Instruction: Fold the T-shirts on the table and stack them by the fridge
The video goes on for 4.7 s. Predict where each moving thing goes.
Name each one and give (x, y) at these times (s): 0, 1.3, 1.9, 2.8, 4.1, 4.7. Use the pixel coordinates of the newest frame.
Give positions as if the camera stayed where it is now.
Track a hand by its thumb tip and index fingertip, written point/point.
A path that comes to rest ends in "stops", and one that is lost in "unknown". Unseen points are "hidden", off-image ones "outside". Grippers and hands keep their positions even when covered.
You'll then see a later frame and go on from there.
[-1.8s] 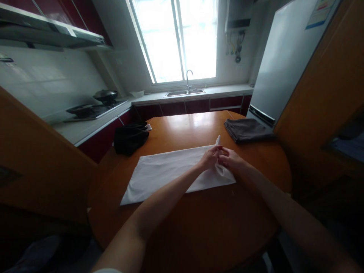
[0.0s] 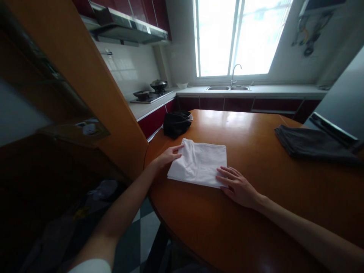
white T-shirt: (199, 163) (200, 163) (199, 163) (200, 163) (213, 168) (230, 139)
left hand: (184, 155)/(184, 145) (186, 139)/(185, 136) (189, 146)/(190, 140) (186, 154)/(182, 155) (214, 159)/(221, 152) (209, 143)/(213, 146)
right hand: (223, 187)/(215, 179) (218, 148)/(221, 142) (211, 182)/(205, 171) (230, 163)/(226, 165) (215, 154)/(217, 150) (228, 120)/(225, 109)

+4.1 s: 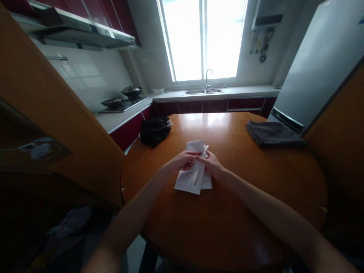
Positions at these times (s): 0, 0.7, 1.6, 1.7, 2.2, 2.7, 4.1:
white T-shirt: (193, 171) (203, 142) (219, 162) (220, 162) (223, 163) stops
left hand: (195, 162)/(202, 154) (189, 147)/(193, 149) (199, 159)/(195, 150) (198, 163)/(196, 154) (196, 174)/(196, 163) (217, 157)/(218, 149) (250, 185)/(247, 185)
right hand: (194, 157)/(197, 153) (200, 123)/(197, 113) (235, 155)/(238, 150) (237, 158)/(241, 152) (244, 170)/(240, 158) (220, 153)/(221, 145) (249, 149)/(244, 148)

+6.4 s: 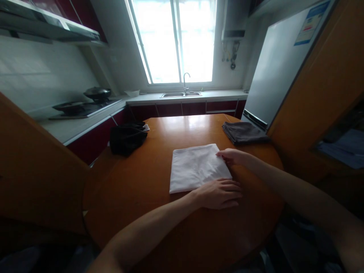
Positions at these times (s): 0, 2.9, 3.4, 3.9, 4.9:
white T-shirt: (197, 167) (247, 128) (246, 127) (245, 127) (247, 131)
left hand: (239, 205)/(246, 199) (231, 130)/(226, 123) (232, 131)/(229, 125) (233, 135)/(232, 130) (244, 133)/(242, 129)

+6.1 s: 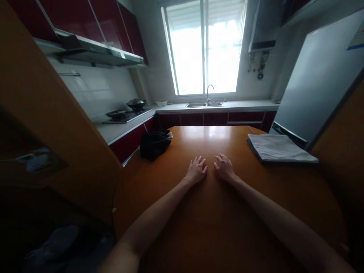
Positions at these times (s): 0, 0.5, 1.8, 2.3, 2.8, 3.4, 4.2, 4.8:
black Nike T-shirt: (154, 144) (154, 144) (154, 144) (157, 143) (173, 146) (180, 151) (195, 153) (196, 153)
left hand: (208, 168)/(206, 160) (208, 169)/(207, 162) (160, 157)/(159, 155) (162, 153)/(164, 153) (185, 158)/(188, 158) (191, 166)/(192, 161) (182, 161)/(182, 157) (182, 158)/(184, 158)

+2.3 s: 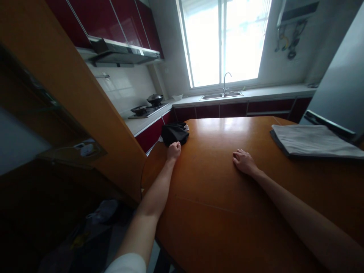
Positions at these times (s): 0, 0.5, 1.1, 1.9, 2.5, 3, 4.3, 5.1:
black Nike T-shirt: (174, 134) (189, 137) (196, 142) (210, 144) (212, 144) (215, 155) stops
left hand: (179, 143)/(181, 143) (201, 149)/(203, 148) (207, 156)/(208, 152) (198, 151)/(198, 147) (198, 149)/(200, 148) (200, 147)/(203, 149) (213, 157)/(216, 156) (206, 156)/(214, 146)
right hand: (234, 158)/(233, 154) (233, 158)/(232, 155) (233, 157)/(231, 151) (234, 158)/(231, 153) (236, 154)/(233, 154) (240, 153)/(236, 152) (241, 150)/(237, 149) (247, 145)/(246, 145)

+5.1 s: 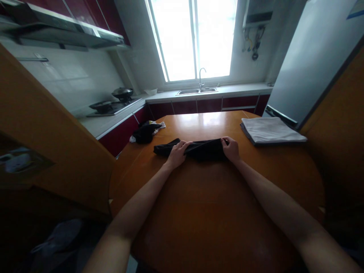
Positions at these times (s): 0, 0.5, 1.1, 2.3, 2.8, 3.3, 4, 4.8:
black Nike T-shirt: (196, 150) (199, 148) (201, 162) (208, 150) (209, 162) (210, 179) stops
left hand: (184, 154)/(192, 142) (170, 147)/(174, 144) (162, 174)/(166, 176) (173, 160)/(173, 159) (163, 189)/(168, 192) (165, 221)/(168, 213) (135, 187)/(133, 183) (182, 188)/(185, 175)
right hand: (222, 139)/(221, 140) (225, 139)/(224, 141) (240, 176)/(234, 169) (230, 153)/(225, 151) (267, 184)/(263, 186) unknown

